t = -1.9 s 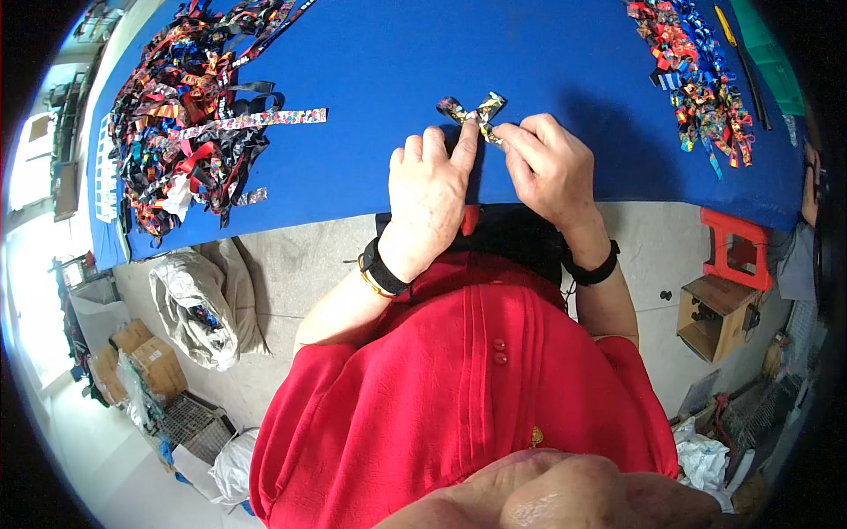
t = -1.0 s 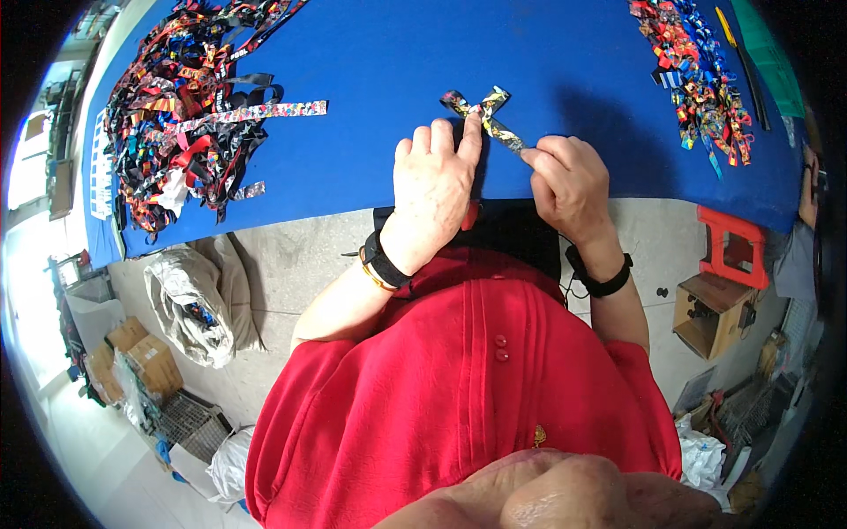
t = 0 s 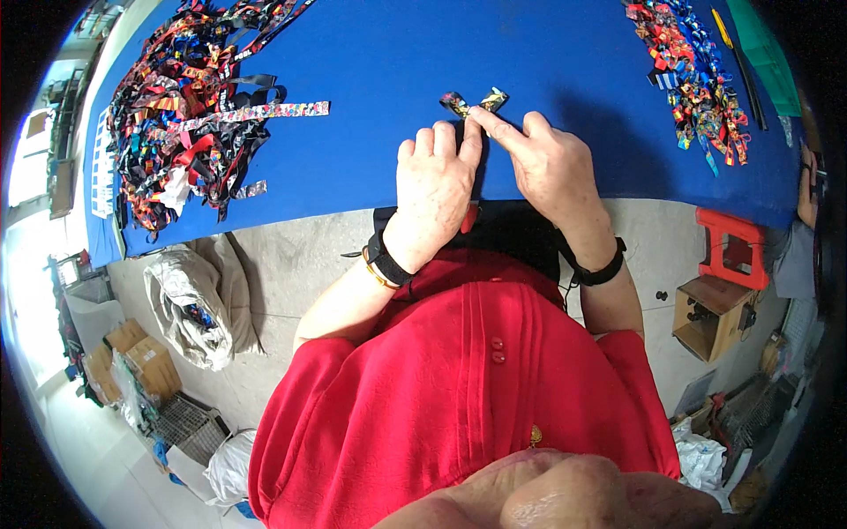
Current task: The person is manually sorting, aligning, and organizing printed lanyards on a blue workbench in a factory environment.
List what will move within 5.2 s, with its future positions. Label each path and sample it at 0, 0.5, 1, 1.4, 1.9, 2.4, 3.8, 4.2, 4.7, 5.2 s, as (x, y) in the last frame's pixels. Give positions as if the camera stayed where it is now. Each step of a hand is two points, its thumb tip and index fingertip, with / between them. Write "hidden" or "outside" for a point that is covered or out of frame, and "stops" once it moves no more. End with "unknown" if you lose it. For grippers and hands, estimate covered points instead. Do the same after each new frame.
left hand: (456, 161)/(468, 119) (417, 202)/(426, 159) (428, 186)/(442, 135) (466, 163)/(472, 112) (472, 165)/(486, 126) (470, 163)/(492, 129) (472, 163)/(478, 115) stops
right hand: (518, 143)/(480, 115) (513, 142)/(482, 112) (511, 144)/(480, 112) (506, 146)/(485, 115) (536, 172)/(518, 151) (547, 184)/(534, 169) (555, 162)/(541, 159) (550, 159)/(538, 152) (524, 141)/(504, 118) (506, 139)/(482, 114)

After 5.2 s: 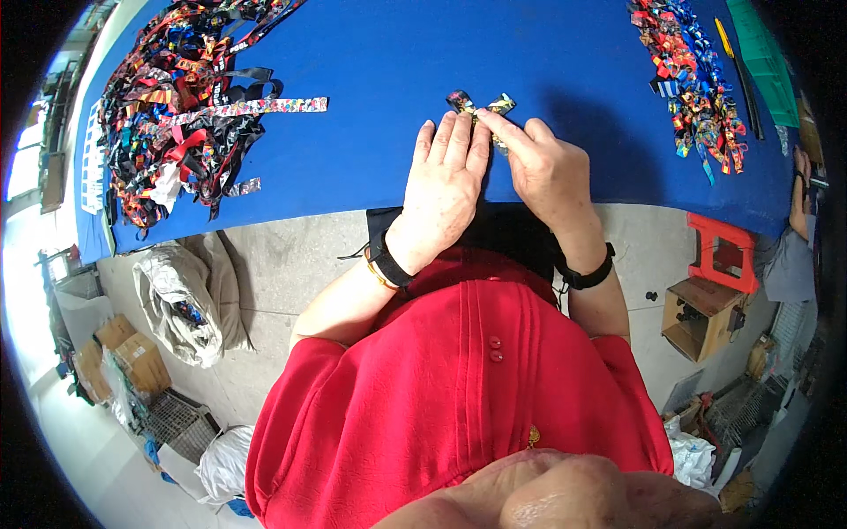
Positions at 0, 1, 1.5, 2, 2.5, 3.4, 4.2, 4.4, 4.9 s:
black floral ribbon bow: (482, 110) (473, 114) (474, 115) (472, 114) (474, 114) (477, 107) (483, 107) (488, 124) (497, 138)
left hand: (471, 165)/(480, 121) (456, 90)/(445, 78) (456, 91)/(455, 86) (450, 86)/(451, 81) (468, 100)/(443, 91) (467, 112)/(446, 107) (477, 103)/(459, 104) (484, 123)/(468, 122) (490, 144)/(477, 142)
right hand: (508, 142)/(485, 115) (504, 145)/(480, 114) (506, 146)/(483, 116) (508, 145)/(483, 115) (505, 144)/(482, 116) (506, 147)/(482, 117) (519, 131)/(520, 120) (514, 141)/(516, 131) (501, 153)/(507, 143)

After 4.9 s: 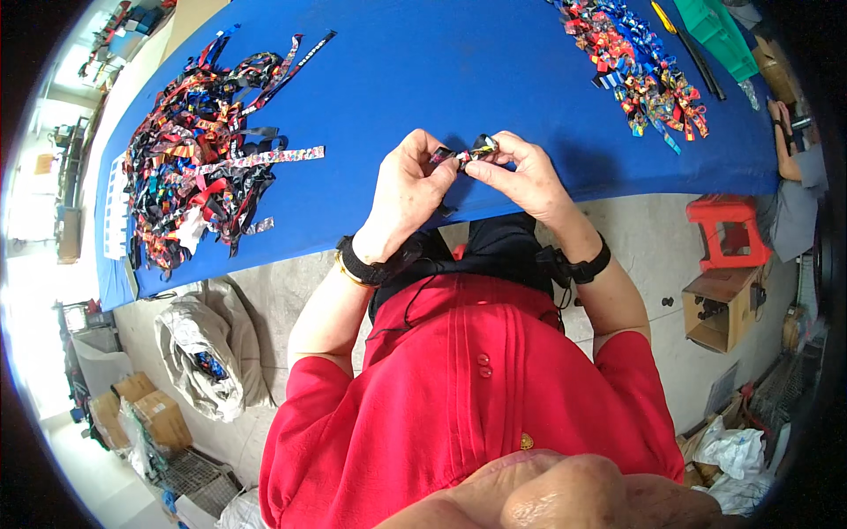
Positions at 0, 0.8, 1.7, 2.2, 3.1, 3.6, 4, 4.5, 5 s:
black floral ribbon bow: (462, 157) (494, 76) outside outside outside outside outside outside hidden
left hand: (456, 162)/(445, 163) (387, 172)/(380, 167) (369, 200)/(369, 198) (368, 209)/(365, 210) (366, 210)/(363, 211) (368, 202)/(368, 201) (370, 191)/(370, 189) (369, 188)/(369, 187) (379, 181)/(379, 178)
right hand: (469, 169)/(474, 162) (507, 85)/(518, 83) outside outside outside outside (528, 90)/(535, 83) (534, 138)/(536, 106) (541, 126)/(540, 100)

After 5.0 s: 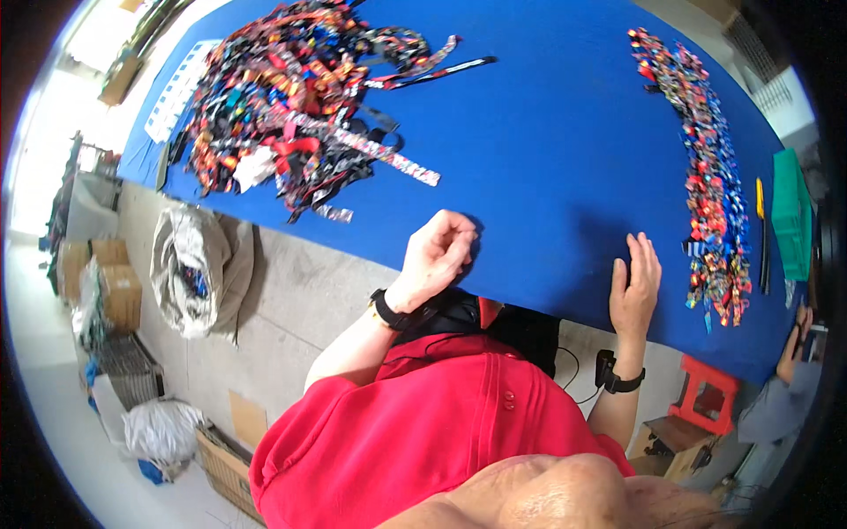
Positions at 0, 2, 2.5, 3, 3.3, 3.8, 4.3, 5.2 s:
left hand: (469, 235)/(470, 233) (477, 238)/(478, 235) (478, 237)/(479, 234) (480, 239)/(480, 234) (478, 238)/(480, 233) (475, 238)/(477, 235) (467, 237)/(469, 233) (452, 231)/(452, 229)

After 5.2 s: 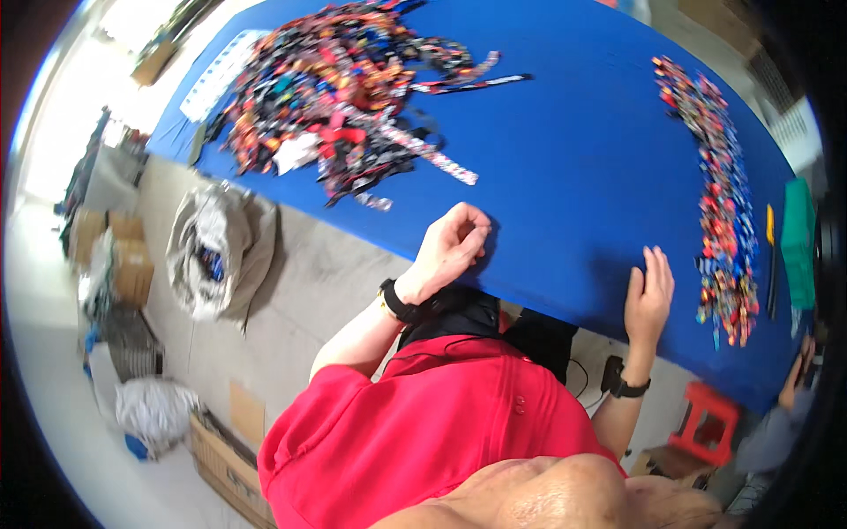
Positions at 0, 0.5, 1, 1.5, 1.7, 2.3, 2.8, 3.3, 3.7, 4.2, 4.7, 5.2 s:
brown striped multicolor ribbon: hidden hidden hidden hidden hidden hidden hidden hidden (379, 55) (551, 233) (547, 235) (541, 238)
teal ribbon: hidden hidden (279, 86) (311, 76) (360, 29) (454, 83) stops
left hand: (482, 229)/(482, 227) (314, 138)/(307, 132) (295, 109)/(291, 95) (332, 87)/(325, 94) (370, 54)/(369, 45) (395, 118)/(392, 110) (477, 127)/(474, 109) (307, 111)/(300, 113) (387, 83)/(380, 80) (550, 215)/(555, 214) (467, 175)/(463, 166) (420, 174)/(419, 158)

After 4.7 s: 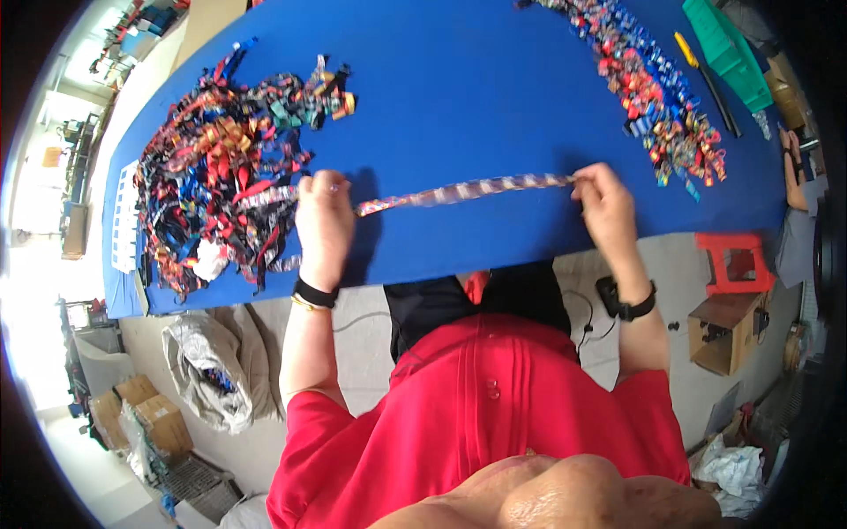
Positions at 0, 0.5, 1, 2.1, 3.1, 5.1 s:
pink and white patterned ribbon: (271, 196) (295, 195) (354, 196) (344, 188) stops
teal ribbon: (287, 106) (287, 106) (287, 106) (526, 211) (470, 215) (462, 238)
blue and red ribbon bow: (281, 159) (281, 159) (281, 159) (281, 159) (281, 159) (447, 132)
left hand: (352, 184)/(344, 179) (313, 209)/(304, 195) (352, 192)/(346, 183) (500, 227)/(517, 201) (480, 244)/(475, 213) (415, 131)/(421, 115)
right hand: (582, 181)/(577, 180) (613, 190)/(603, 154) (602, 181)/(601, 151) (511, 222)/(506, 220) (504, 225)/(497, 245) (456, 128)/(437, 112)

